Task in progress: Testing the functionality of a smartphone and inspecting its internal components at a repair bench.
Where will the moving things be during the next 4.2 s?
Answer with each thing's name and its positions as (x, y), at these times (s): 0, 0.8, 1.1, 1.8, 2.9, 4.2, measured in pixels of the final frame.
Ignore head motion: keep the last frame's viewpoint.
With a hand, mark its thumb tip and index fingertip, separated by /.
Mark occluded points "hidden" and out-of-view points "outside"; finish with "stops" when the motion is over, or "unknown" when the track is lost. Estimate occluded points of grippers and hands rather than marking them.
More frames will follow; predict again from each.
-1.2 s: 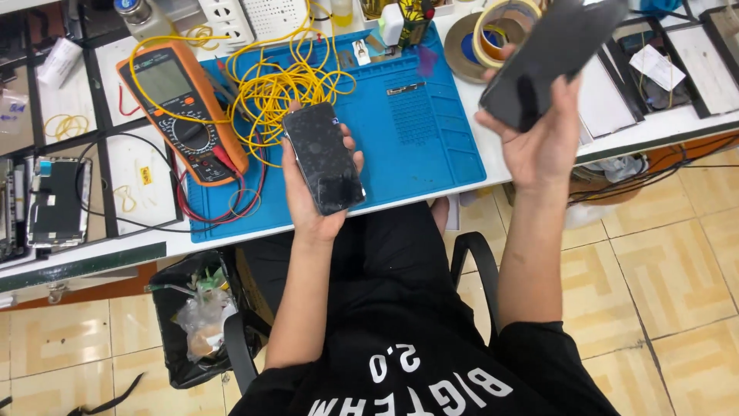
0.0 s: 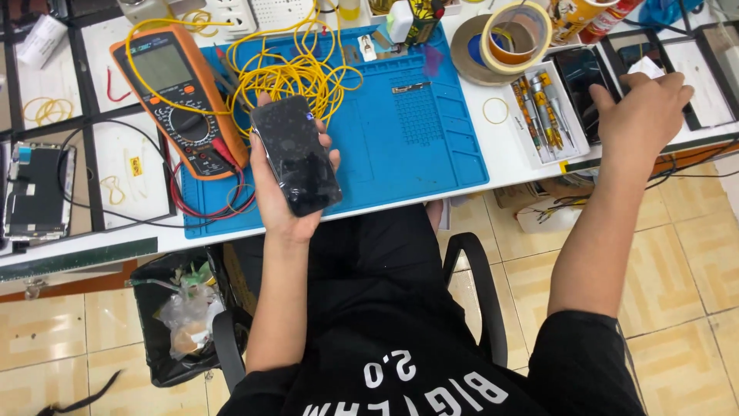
black smartphone with smudged screen: (296, 156) (283, 163) stops
small white device with yellow-black wrap: (412, 21) (408, 16) (424, 5) (400, 108) (394, 113) (393, 112)
left hand: (257, 135)/(266, 100) (242, 146)/(247, 108) (242, 147)/(250, 110) (232, 136)/(279, 117) (233, 140)/(279, 121) (245, 145)/(252, 108)
right hand: (593, 86)/(627, 81) (386, 3)/outside outside (400, 116)/(418, 68) (384, 112)/(402, 75) (381, 115)/(397, 78)

